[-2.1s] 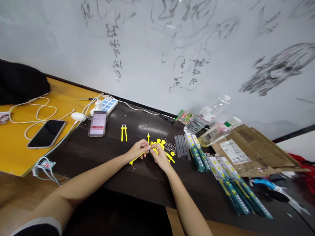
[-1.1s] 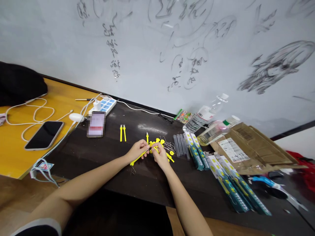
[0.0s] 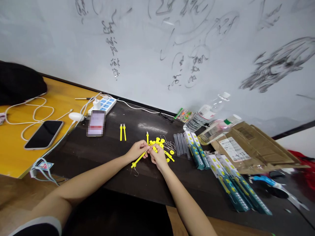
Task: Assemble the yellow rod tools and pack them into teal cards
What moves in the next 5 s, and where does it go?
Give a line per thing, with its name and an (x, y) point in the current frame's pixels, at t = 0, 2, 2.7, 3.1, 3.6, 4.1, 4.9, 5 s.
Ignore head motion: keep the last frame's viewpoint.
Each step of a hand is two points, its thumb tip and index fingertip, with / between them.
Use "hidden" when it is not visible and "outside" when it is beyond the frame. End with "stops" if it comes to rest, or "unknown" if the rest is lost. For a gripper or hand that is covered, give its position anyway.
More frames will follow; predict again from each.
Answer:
clear plastic tube: (185, 144) (185, 144) (185, 144) (185, 144) (185, 144) (185, 144) (180, 137) (177, 137)
right hand: (149, 148)/(151, 149) (149, 149)/(151, 151) (149, 150)/(150, 147) (154, 147)/(155, 146) (154, 147)/(155, 145) (166, 144)/(166, 142) (177, 141)/(177, 145) (173, 140)/(173, 145)

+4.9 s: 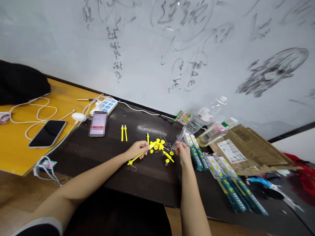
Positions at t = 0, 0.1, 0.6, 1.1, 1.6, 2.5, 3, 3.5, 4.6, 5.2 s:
yellow rod with cap and metal hook: (137, 157) (136, 158) (135, 160) (135, 159) (137, 157) (143, 157) (143, 153) (149, 151) (159, 147) (158, 147)
short yellow rod: (153, 145) (154, 147) (156, 148) (153, 146) (156, 147) (159, 144) (163, 146) (166, 142) (174, 136) (175, 136)
clear plastic tube: (179, 138) (176, 138) (169, 138) (167, 142) (163, 144) (163, 142) (168, 145) (169, 141) (165, 143) (164, 142)
left hand: (151, 147)/(148, 150) (152, 149)/(149, 152) (153, 152)/(150, 154) (148, 148)/(148, 147) (150, 151)/(152, 142) (153, 152)/(152, 135) (147, 147)/(151, 138) (148, 142)/(149, 143) (154, 152)/(151, 155) (153, 151)/(151, 152)
right hand: (176, 142)/(177, 146) (173, 141)/(173, 145) (163, 142)/(163, 144) (157, 145)/(158, 145) (156, 147)/(156, 146) (157, 146)/(154, 146) (156, 148)/(157, 147) (160, 145)/(160, 145) stops

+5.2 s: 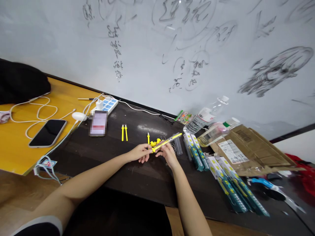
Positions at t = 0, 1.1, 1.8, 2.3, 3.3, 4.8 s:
yellow rod with cap and metal hook: (158, 147) (159, 146) (159, 146) (159, 147) (158, 147) (146, 134)
short yellow rod: (176, 136) (177, 136) (177, 137) (177, 137) (171, 132) (161, 125)
clear plastic tube: (165, 142) (166, 142) (165, 142) (165, 143) (162, 142) (151, 130)
left hand: (154, 151)/(152, 152) (155, 151)/(151, 152) (155, 150)/(152, 151) (156, 152)/(154, 154) (156, 153)/(153, 158) (142, 133)/(139, 140)

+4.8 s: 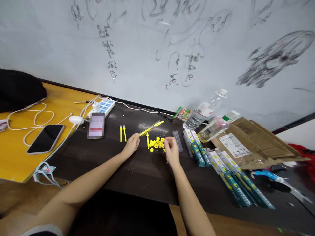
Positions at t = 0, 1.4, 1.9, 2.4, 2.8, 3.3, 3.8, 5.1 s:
short yellow rod: (158, 123) (160, 139) (160, 142) (160, 142) (161, 142) (157, 130) (158, 134) (161, 139)
clear plastic tube: (149, 129) hidden (149, 140) (148, 140) (149, 140) (145, 132) (147, 134) (148, 139)
yellow round cap: hidden hidden hidden hidden hidden (161, 145) (161, 146) (168, 139)
right hand: (165, 141)/(164, 140) (167, 141)/(168, 140) (165, 142)/(166, 142) (165, 143)/(167, 143) (167, 141)/(167, 141) (165, 145)/(165, 145) (162, 148)/(161, 144) (167, 142)/(169, 139)

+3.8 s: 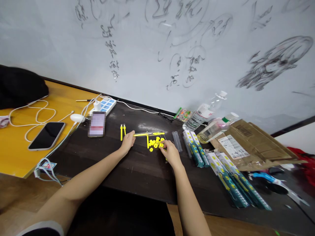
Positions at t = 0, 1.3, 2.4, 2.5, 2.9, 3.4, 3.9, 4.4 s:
short yellow rod: (158, 134) (161, 139) stops
clear plastic tube: (147, 134) (149, 138) stops
yellow round cap: (161, 146) (168, 139) stops
right hand: (162, 147)/(161, 144) (167, 141)/(169, 139) (168, 139)/(169, 143) (168, 140)/(169, 143) (168, 140)/(170, 142) (170, 140)/(170, 139) stops

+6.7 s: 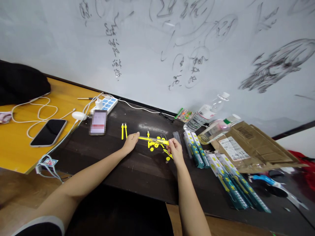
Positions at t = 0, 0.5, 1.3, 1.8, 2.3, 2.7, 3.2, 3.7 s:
short yellow rod: (162, 142) (162, 142) (160, 140) (160, 141) (159, 141) (159, 141) (158, 134) (157, 134)
clear plastic tube: (151, 140) (151, 140) (150, 139) (150, 140) (150, 139) (150, 140) (148, 135) (147, 134)
yellow round cap: (167, 143) (167, 143) (164, 141) (164, 141) (163, 141) (163, 141) (162, 134) (161, 134)
left hand: (139, 132)/(135, 140) (139, 133)/(135, 140) (143, 134)/(141, 141) (145, 134)/(140, 140) (144, 134)/(137, 139) (143, 134)/(138, 139) (137, 131)/(136, 137) (136, 130)/(135, 136)
right hand: (169, 140)/(169, 145) (169, 139)/(166, 145) (168, 140)/(167, 141) (166, 141)/(167, 144) (166, 140)/(167, 145) (166, 140)/(167, 144) (175, 138)/(173, 141) (167, 143)/(166, 144)

